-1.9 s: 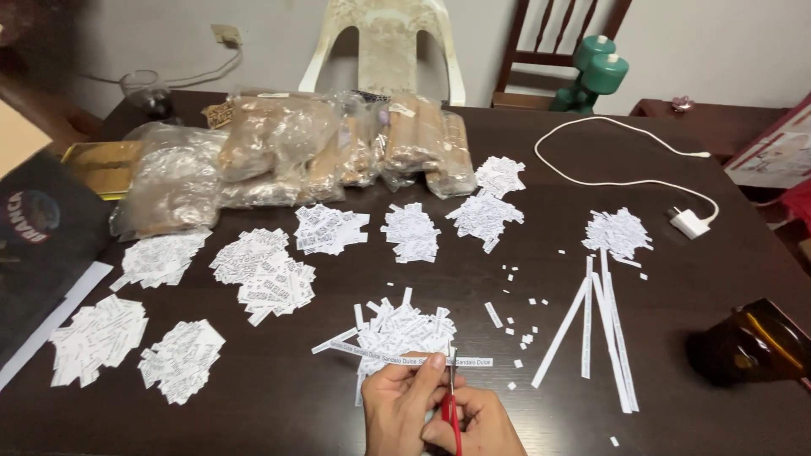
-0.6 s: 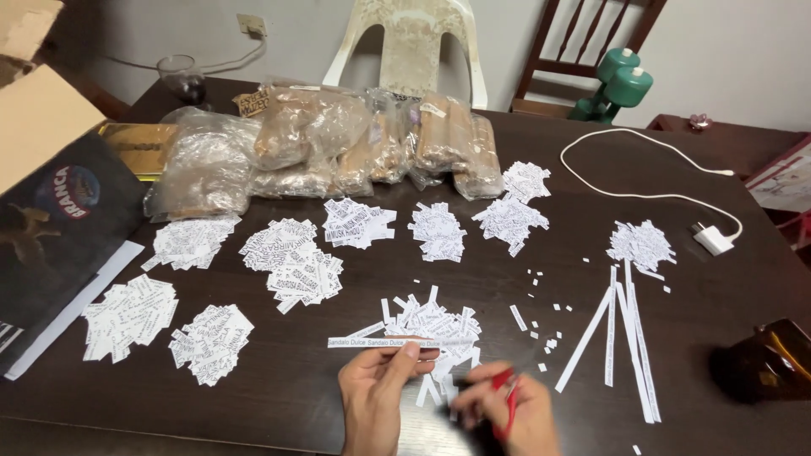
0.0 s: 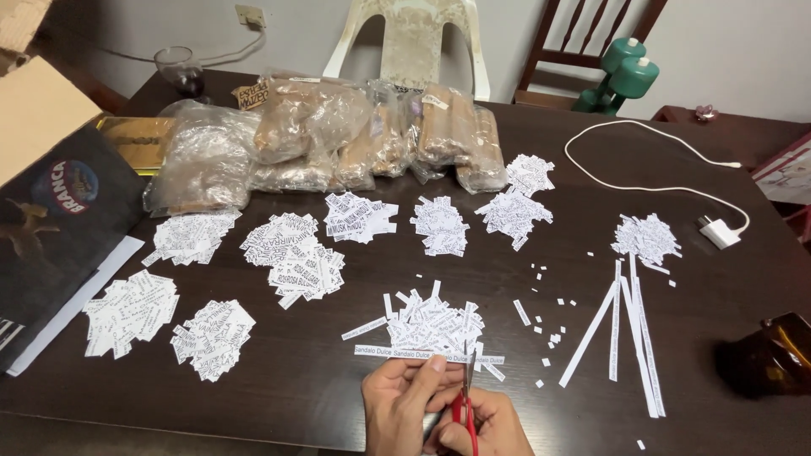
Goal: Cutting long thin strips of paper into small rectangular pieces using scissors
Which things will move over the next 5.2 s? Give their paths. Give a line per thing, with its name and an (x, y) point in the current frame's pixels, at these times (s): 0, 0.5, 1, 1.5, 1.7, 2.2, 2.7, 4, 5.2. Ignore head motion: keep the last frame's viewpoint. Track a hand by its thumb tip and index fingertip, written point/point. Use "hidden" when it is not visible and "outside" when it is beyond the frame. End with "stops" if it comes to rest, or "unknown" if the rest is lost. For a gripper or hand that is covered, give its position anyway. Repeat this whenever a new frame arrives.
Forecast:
red-handled scissors: (464, 403) (516, 382) (501, 383) (455, 410) (455, 410) (511, 381) (497, 396) (542, 447) outside
long printed paper strip: (424, 355) (419, 366) (408, 357) (431, 367) (416, 368) (423, 378) (432, 358) hidden hidden
left hand: (441, 354)/(449, 368) (447, 367)/(459, 367) (417, 350)/(433, 353) (446, 361)/(460, 385) (445, 360)/(458, 384) (456, 375)/(466, 378) (423, 358)/(433, 357) (480, 414)/(441, 441) outside/(576, 398)
right hand: (440, 430)/(428, 415) (468, 380)/(473, 366) (465, 395)/(461, 378) (430, 439)/(439, 442) (432, 438)/(430, 442) (464, 381)/(474, 367) (463, 409)/(457, 393) (524, 455)/outside outside

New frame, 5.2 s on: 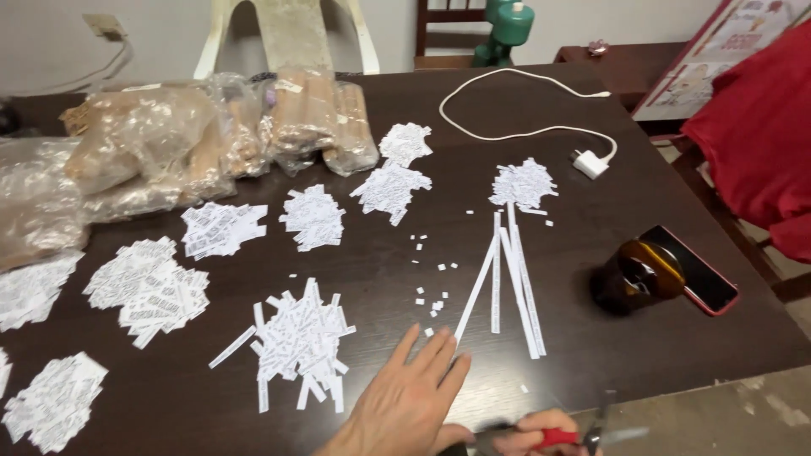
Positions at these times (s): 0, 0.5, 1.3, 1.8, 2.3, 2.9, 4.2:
red-handled scissors: (568, 437) (531, 416) (463, 376) (430, 356) (476, 346) (451, 365) (352, 383)
long printed paper strip: (476, 289) (428, 375) (332, 419) (287, 377) (277, 333) (355, 318) (215, 365)
left hand: (467, 438)/(462, 357) (404, 450)/outside outside/(246, 443) (342, 360)/(359, 369) (371, 311)/(385, 319) (421, 316)/(423, 328) (309, 344)/(323, 354)

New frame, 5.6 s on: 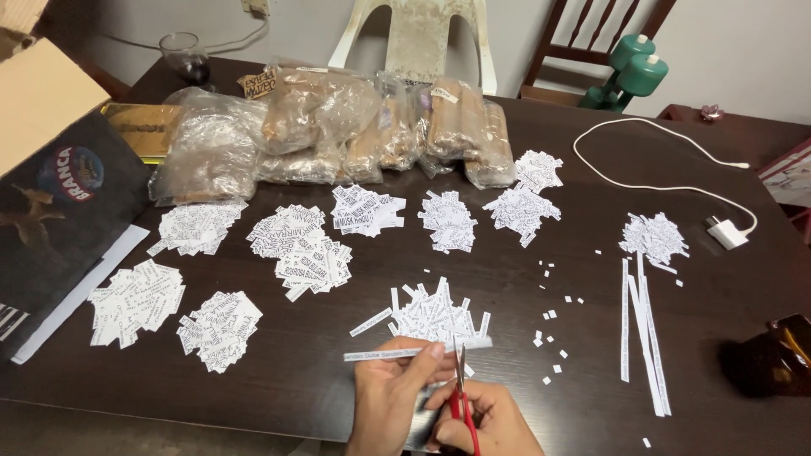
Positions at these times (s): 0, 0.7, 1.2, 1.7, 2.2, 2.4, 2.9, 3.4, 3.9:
red-handled scissors: (460, 398) (463, 402) (512, 371) (463, 413) (459, 404) (476, 400) (527, 370) (453, 409) (463, 406)
long printed paper strip: (416, 351) (422, 361) (412, 374) (422, 343) (439, 360) (420, 360) (446, 361) (454, 361) (435, 356)
left hand: (439, 345)/(444, 353) (446, 356)/(450, 364) (452, 371)/(461, 375) (427, 337)/(435, 339) (445, 354)/(450, 360) (441, 354)/(452, 359) (434, 359)/(445, 357) (445, 358)/(451, 369) (442, 354)/(443, 377)
right hand: (437, 429)/(429, 417) (434, 427)/(431, 425) (467, 372)/(478, 359) (449, 440)/(434, 423) (435, 433)/(429, 428) (447, 405)/(447, 403) (481, 366)/(489, 356) (431, 441)/(415, 431) (445, 434)/(435, 437)

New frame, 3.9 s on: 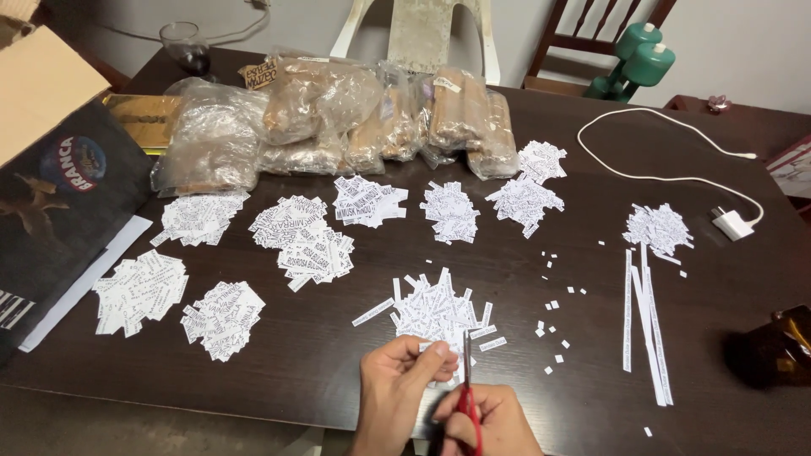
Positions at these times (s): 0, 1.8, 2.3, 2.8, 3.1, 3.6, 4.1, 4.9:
red-handled scissors: (466, 396) outside (561, 384) (536, 362) (554, 372) (559, 366) (566, 397) (634, 383)
long printed paper strip: (627, 310) (574, 437) (474, 411) (435, 353) (425, 355) (413, 349) (526, 340) (526, 345)
left hand: (446, 345)/(447, 368) outside unknown
right hand: (449, 425)/(438, 427) outside/(528, 450) (512, 377)/(517, 369) (489, 351)/(499, 335) (504, 362)/(517, 342) (515, 361)/(517, 346) (536, 419)/(528, 402) (581, 368)/(595, 357)

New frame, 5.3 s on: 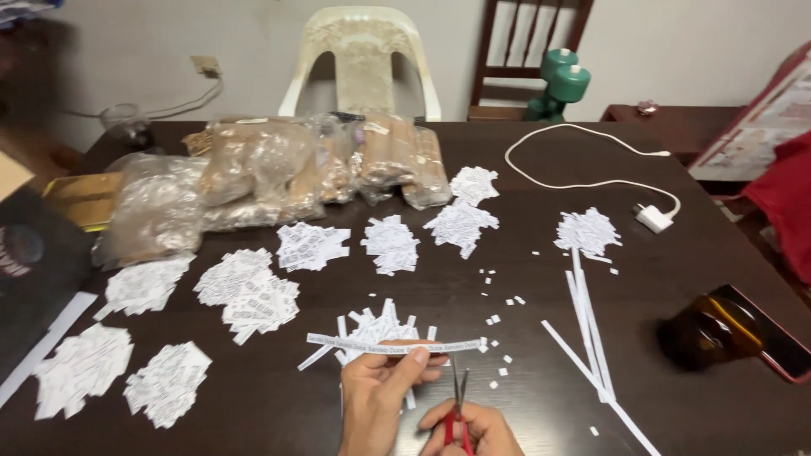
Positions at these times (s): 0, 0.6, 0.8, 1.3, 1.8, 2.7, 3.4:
red-handled scissors: (457, 417) (434, 409) (475, 381) (459, 395) (417, 410) (423, 416) (439, 402)
long printed paper strip: (397, 348) (364, 369) (363, 376) (342, 366) (366, 370) (362, 361) (370, 379)
left hand: (426, 350)/(434, 352) (404, 368)/(415, 374) (406, 377)/(415, 370) (365, 360)/(380, 358) (388, 365)/(401, 372) (364, 357)/(378, 359) (390, 371)/(405, 373)
right hand: (445, 443)/(426, 422) (409, 423)/(405, 424) (431, 386)/(434, 375) (435, 404)/(424, 395) (395, 440)/(388, 429) (421, 439)/(395, 425) (412, 407)/(408, 405)

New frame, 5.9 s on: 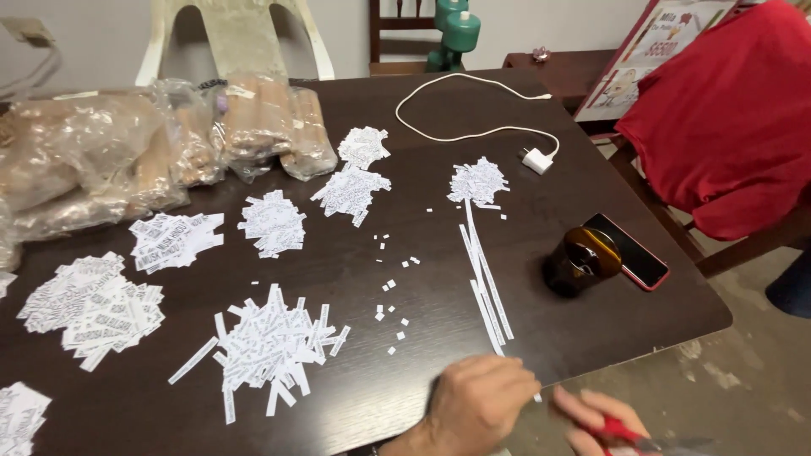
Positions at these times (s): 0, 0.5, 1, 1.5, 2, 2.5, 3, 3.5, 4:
red-handled scissors: (627, 437) (480, 377) (366, 373) (409, 378) (451, 357) (471, 326) (364, 372) (331, 377) (376, 331)
long printed paper strip: (497, 342) (382, 371) (209, 415) (291, 332) (359, 317) (321, 321) (279, 339) (208, 362) (242, 368)
left hand: (518, 377)/(529, 396) (353, 355)/(350, 361) (312, 386)/(328, 394) (349, 317)/(370, 325) (404, 311)/(416, 322) (358, 316)/(366, 311) (323, 327)/(337, 335) (276, 336)/(295, 341) (252, 355)/(275, 346)
right hand: (575, 424)/(580, 399) (426, 383)/(432, 383) (319, 395)/(332, 391) (395, 407)/(380, 395) (426, 364)/(424, 362) (435, 330)/(437, 325) (341, 407)/(336, 393) (304, 401)/(307, 410) (333, 344)/(346, 327)

